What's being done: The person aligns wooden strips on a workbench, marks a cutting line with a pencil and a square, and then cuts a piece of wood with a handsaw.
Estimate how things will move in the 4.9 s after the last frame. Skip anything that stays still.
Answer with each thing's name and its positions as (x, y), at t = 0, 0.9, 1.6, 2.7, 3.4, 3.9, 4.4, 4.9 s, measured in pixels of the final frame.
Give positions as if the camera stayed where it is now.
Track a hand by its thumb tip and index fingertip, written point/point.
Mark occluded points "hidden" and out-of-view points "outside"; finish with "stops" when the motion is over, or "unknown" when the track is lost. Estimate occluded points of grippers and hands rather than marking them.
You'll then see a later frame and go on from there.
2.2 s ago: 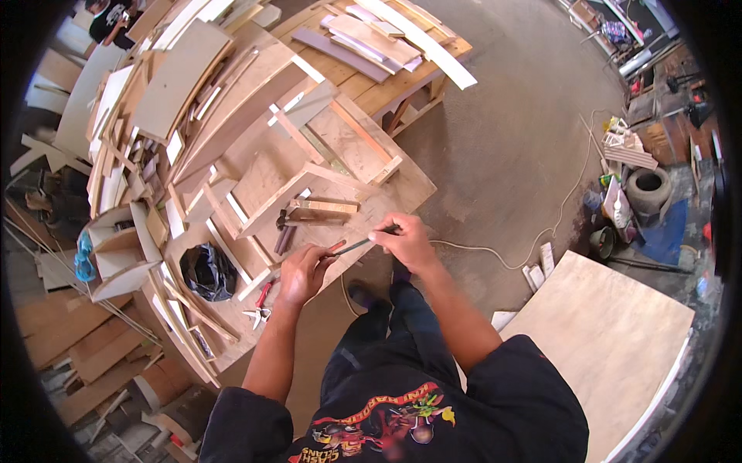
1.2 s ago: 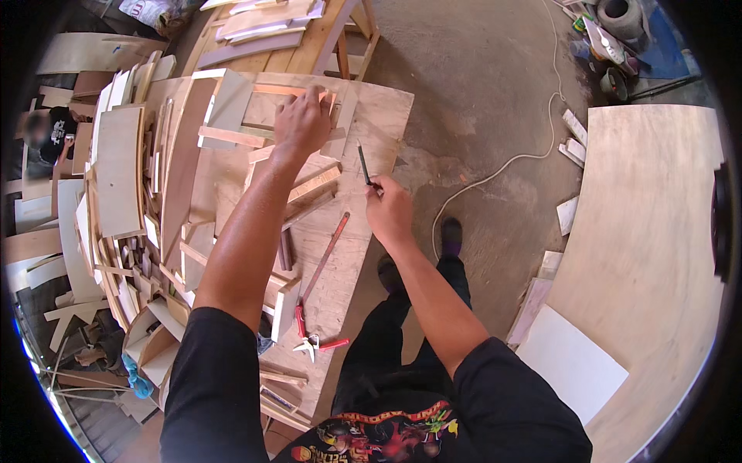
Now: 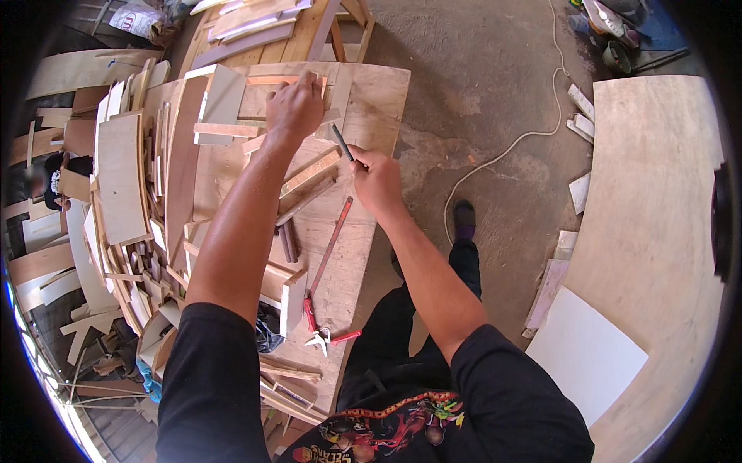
dark pencil: (344, 145) (340, 151) (341, 147) (189, 71) (204, 166) (209, 164) (182, 124) (220, 119)
short wooden strip with a green patch: (302, 151) (302, 151) (302, 151) (302, 151) (306, 159) (309, 164) (313, 158) (323, 163)
left hand: (318, 82)/(312, 81) (318, 84)/(312, 81) (322, 85)/(313, 85) (350, 105)/(342, 103) (359, 104)/(348, 102) (286, 154)/(298, 161) (291, 158)/(311, 154) (300, 164)/(321, 153)
right hand: (355, 163)/(349, 148) (353, 168)/(348, 150) (355, 171)/(350, 152) (280, 71)/(283, 73) (274, 160)/(275, 153) (271, 157)/(271, 150) (249, 117)/(255, 116) (289, 129)/(288, 137)

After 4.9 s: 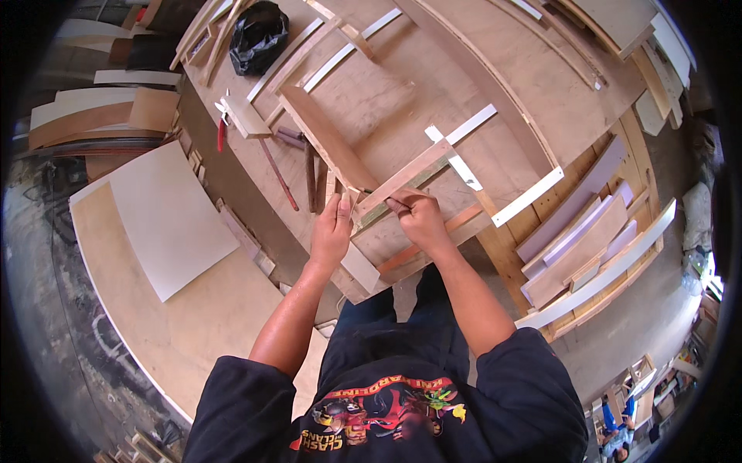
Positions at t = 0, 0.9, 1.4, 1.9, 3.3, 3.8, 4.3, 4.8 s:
dark pencil: (400, 204) (406, 201) (403, 204) (366, 252) (292, 157) (294, 173) stops
short wooden strip with a green patch: (347, 204) (347, 202) (347, 204) (300, 243) (212, 192) (208, 216) (311, 291) (362, 274)
reddish hacksaw blade: (278, 175) (278, 175) (278, 175) (278, 175) (278, 175) (265, 208) (350, 339) (402, 295)
left hand: (345, 198)/(346, 216) (341, 198)/(347, 214) (342, 197)/(348, 210) (310, 198)/(321, 214) (222, 152)/(239, 165) (221, 173)/(240, 190) (318, 249)/(332, 255) (347, 285)/(370, 282)
right hand: (394, 203)/(390, 194) (399, 205)/(393, 194) (409, 209)/(396, 195) (389, 250)/(391, 237) (300, 170)/(305, 169) (284, 238)/(290, 241) (329, 309)/(326, 305) (387, 286)/(386, 285)

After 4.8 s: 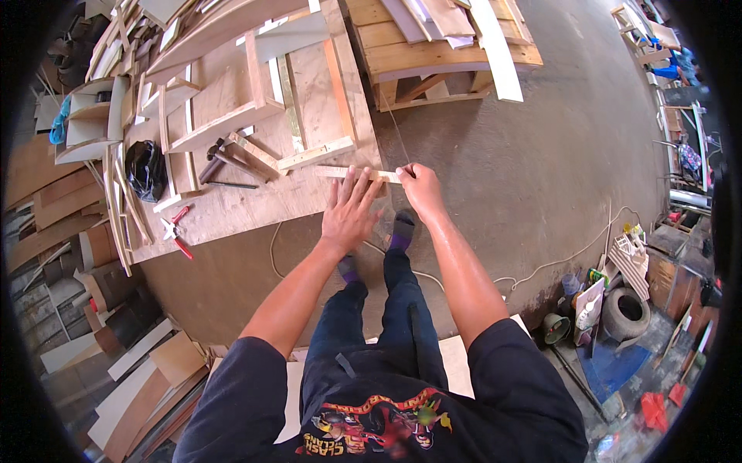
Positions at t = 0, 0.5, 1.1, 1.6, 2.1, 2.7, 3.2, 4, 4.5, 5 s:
reddish hacksaw blade: (401, 144) (415, 146) (395, 164) (390, 172) (391, 171) (394, 172) (406, 183) (396, 191) stops
left hand: (379, 213)/(379, 178) (382, 212)/(379, 175) (386, 211)/(383, 177) (380, 209)/(381, 174) (374, 210)/(384, 176) (380, 190)/(380, 180) (378, 173)/(387, 152) (380, 168)/(395, 138) (384, 172)/(398, 141) (386, 170)/(398, 143)
right hand: (399, 170)/(402, 176) (408, 185)/(407, 181) (410, 196)/(414, 181) (406, 214)/(405, 187) (405, 218)/(406, 191) (407, 220)/(409, 193) (411, 221)/(417, 197) (407, 240)/(407, 207) stops

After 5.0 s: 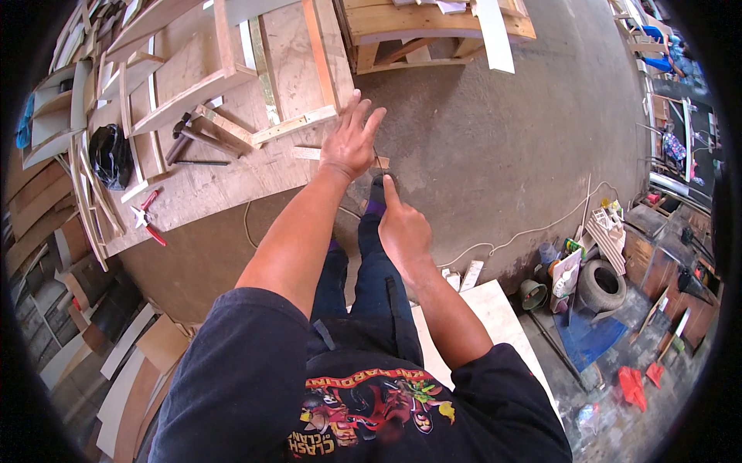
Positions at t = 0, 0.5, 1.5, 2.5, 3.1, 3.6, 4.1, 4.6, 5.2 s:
right hand: (393, 213)/(391, 177) (390, 204)/(389, 171) (390, 210)/(390, 176) (391, 201)/(389, 164) (389, 194)/(389, 161) (388, 201)/(390, 169) stops

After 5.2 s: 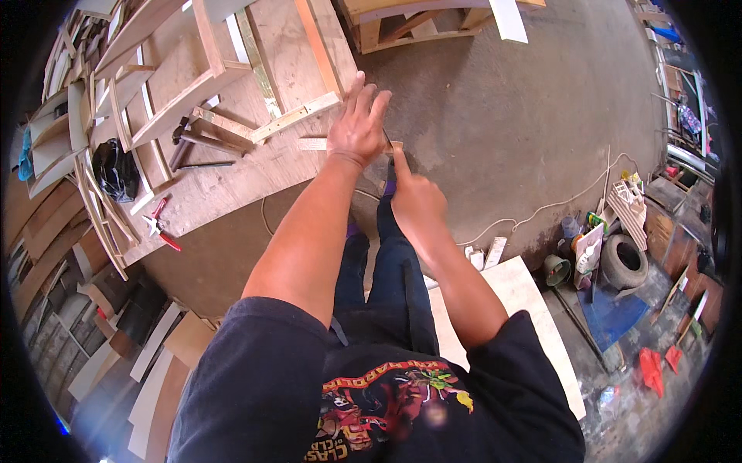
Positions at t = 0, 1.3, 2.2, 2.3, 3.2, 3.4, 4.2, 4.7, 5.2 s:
right hand: (406, 192)/(403, 155) (400, 190)/(402, 156) (408, 195)/(404, 154) (408, 192)/(403, 152) (408, 210)/(404, 175) (408, 187)/(400, 151) (409, 195)/(406, 158) stops

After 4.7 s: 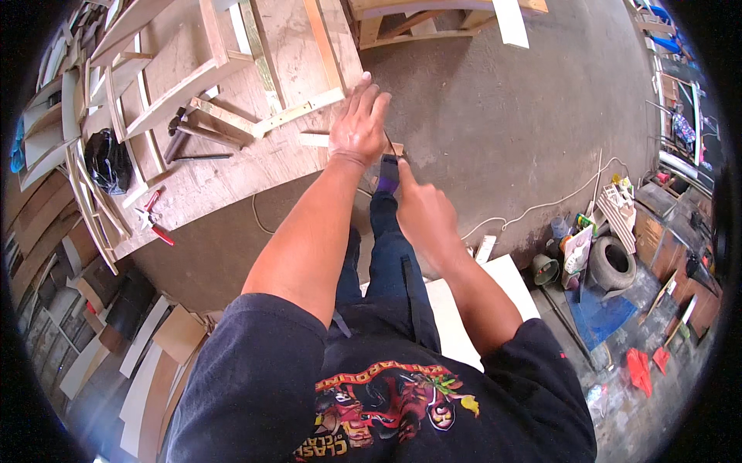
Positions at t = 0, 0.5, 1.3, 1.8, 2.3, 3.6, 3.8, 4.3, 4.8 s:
right hand: (410, 194)/(405, 159) (408, 192)/(404, 158) (407, 191)/(407, 160) (405, 189)/(405, 156) (404, 186)/(404, 152) (404, 190)/(406, 156) (401, 182)/(405, 146) (405, 184)/(405, 147) (405, 190)/(405, 152)

